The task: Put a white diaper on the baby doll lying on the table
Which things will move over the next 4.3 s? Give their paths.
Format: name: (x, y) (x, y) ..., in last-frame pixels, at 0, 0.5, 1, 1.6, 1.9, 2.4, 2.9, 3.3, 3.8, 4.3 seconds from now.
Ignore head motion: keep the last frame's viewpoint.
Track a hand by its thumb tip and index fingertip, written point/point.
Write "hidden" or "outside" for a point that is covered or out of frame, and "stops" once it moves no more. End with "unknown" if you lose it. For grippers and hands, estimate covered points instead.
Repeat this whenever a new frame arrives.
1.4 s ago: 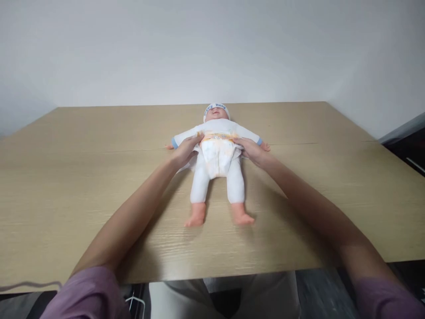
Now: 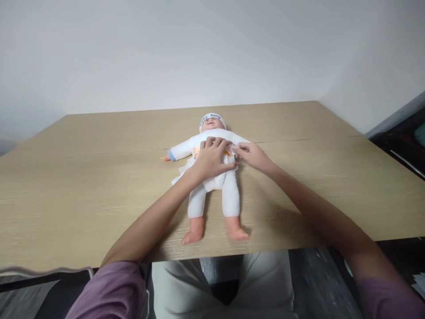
white diaper with orange print: (214, 176) (214, 173) (211, 173) (212, 175) (212, 172) (213, 170) stops
left hand: (236, 164)/(232, 148) (221, 155)/(220, 140) (187, 178)/(177, 178) (200, 145)/(199, 156) (197, 147)/(195, 148) (195, 148)/(192, 151) (208, 193)/(204, 192) (214, 184)/(201, 189) (210, 183)/(204, 182) (209, 180)/(199, 174)
right hand: (231, 148)/(238, 157) (230, 169)/(221, 154) (203, 157)/(202, 156) (198, 158)/(197, 149) (201, 148)/(198, 141) (212, 146)/(202, 140) (229, 188)/(228, 188) (221, 188)/(223, 186) (221, 189)/(225, 181) (224, 181)/(230, 180)

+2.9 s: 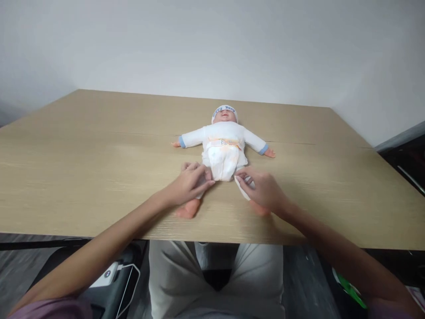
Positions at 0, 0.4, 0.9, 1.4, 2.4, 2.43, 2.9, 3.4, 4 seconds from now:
baby doll in white outfit: (224, 147) (224, 147) (224, 147) (224, 147) (224, 147) (224, 147) (222, 148) (223, 148) outside
white diaper with orange print: (224, 160) (223, 158) (222, 158) (223, 160) (225, 161) (225, 160) (224, 162) (225, 163) outside
left hand: (215, 182)/(210, 181) (221, 174)/(208, 178) (218, 173)/(212, 171) (217, 170)/(207, 163) (211, 164)/(207, 164) (209, 163)/(206, 164) (204, 142)/(200, 130) (203, 140)/(194, 137) outside
right hand: (237, 180)/(235, 180) (228, 179)/(230, 178) (228, 180)/(232, 173) (231, 173)/(238, 173) (252, 166)/(249, 169) (256, 165)/(253, 168) (245, 142)/(249, 133) (248, 141)/(249, 136) (280, 289)/(263, 266)

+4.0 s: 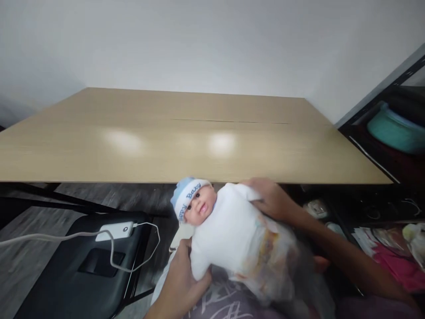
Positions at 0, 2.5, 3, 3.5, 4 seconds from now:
baby doll in white outfit: (242, 244) (222, 254) (217, 266) stops
white diaper with orange print: (274, 264) hidden hidden (243, 218) (238, 212)
left hand: (208, 264)/(198, 250) (271, 268)/(270, 247) (263, 290)/(267, 267) (265, 293)/(266, 273) (263, 297)/(268, 272)

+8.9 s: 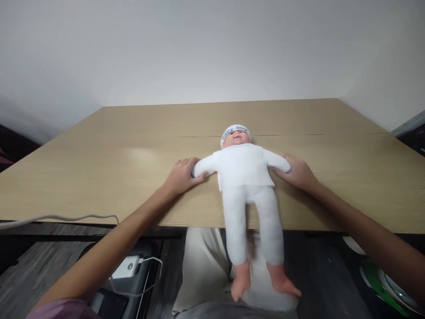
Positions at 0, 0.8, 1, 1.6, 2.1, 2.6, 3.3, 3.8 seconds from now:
baby doll in white outfit: (246, 182) (234, 140) (233, 134) (232, 133) (233, 132) (233, 132) (234, 129) (234, 129)
white diaper with orange print: (260, 279) (260, 279) (260, 279) (260, 279) (260, 279) (260, 279) (260, 279) (258, 265)
left hand: (207, 173)/(201, 165) (207, 135)/(198, 129) (204, 132)/(198, 125) (201, 134)/(199, 125) (201, 135)/(192, 127) (200, 135)/(191, 132) (203, 144)/(199, 136) (241, 253)/(235, 250)
right hand: (272, 167)/(276, 165) (262, 136)/(262, 129) (260, 131)/(262, 124) (264, 135)/(262, 123) (261, 131)/(265, 125) (264, 133)/(269, 128) (271, 140)/(272, 128) (277, 254)/(277, 246)

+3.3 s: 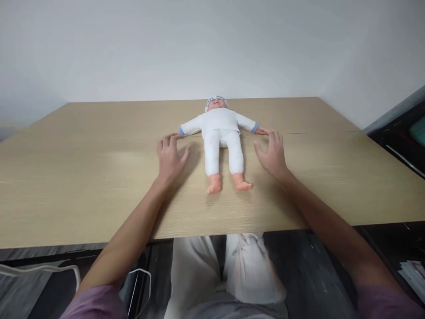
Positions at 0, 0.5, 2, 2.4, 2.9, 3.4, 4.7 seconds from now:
baby doll in white outfit: (220, 129) (220, 129) (220, 129) (220, 129) (220, 129) (221, 128) (209, 104)
white diaper with orange print: (252, 270) (246, 268) (237, 245) (229, 240) (230, 230) (230, 228) (221, 167)
left hand: (187, 147)/(183, 139) (231, 260)/(225, 256) (232, 266)/(216, 247) (215, 269)/(219, 259) (216, 181)/(244, 176) (235, 165)/(246, 166) (224, 120)/(232, 104)
right hand: (257, 142)/(258, 129) (266, 255)/(266, 247) (257, 257)/(266, 248) (223, 222)/(217, 199) (222, 224)/(216, 200) (229, 210)/(216, 192) (220, 136)/(220, 139)

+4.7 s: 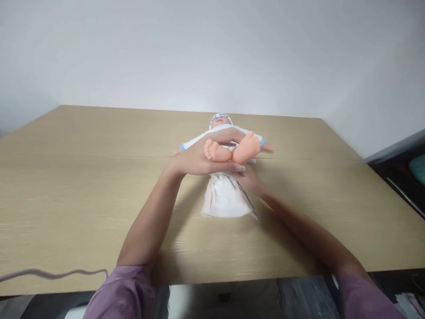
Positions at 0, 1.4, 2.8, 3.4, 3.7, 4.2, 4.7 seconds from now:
baby doll in white outfit: (222, 137) (227, 157) (225, 148) (225, 171) stops
white diaper with orange print: (226, 192) (227, 193) (225, 157) (226, 184) (226, 184) (227, 193) (228, 194)
left hand: (244, 170)/(252, 151) (204, 212)/(214, 198) (218, 137)/(213, 144) (214, 161)/(209, 173) (215, 157)/(214, 156) (248, 177)/(243, 168) (245, 181)/(244, 163)
right hand: (229, 165)/(227, 165) (260, 195)/(245, 192) (239, 139)/(239, 147) (240, 169)/(239, 171) (251, 176)/(253, 173) (252, 181)/(260, 184) (241, 168)/(246, 176)

